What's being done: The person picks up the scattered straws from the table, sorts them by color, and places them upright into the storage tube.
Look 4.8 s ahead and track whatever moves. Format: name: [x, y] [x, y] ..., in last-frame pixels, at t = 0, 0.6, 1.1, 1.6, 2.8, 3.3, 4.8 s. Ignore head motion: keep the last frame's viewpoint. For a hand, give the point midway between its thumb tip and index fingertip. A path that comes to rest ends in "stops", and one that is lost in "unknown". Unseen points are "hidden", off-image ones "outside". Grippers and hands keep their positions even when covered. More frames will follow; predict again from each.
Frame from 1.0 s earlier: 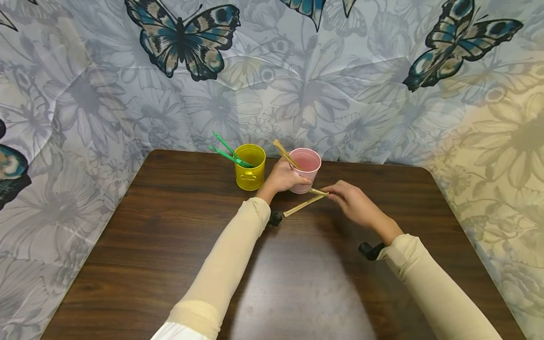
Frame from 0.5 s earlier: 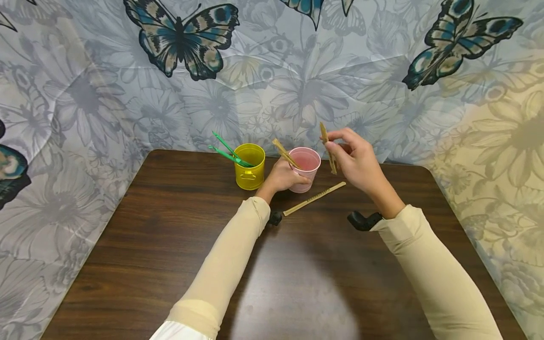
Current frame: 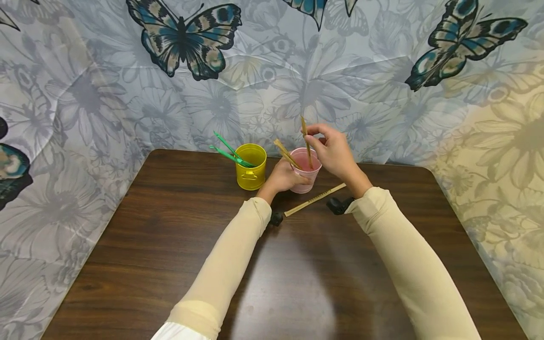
wooden chopstick-like straw: [315, 199] [315, 199] [315, 199] [316, 199] [325, 212] [334, 183] [287, 154]
right hand: [312, 134] [311, 139] [321, 173] [313, 201] [332, 213] [337, 178] [315, 154]

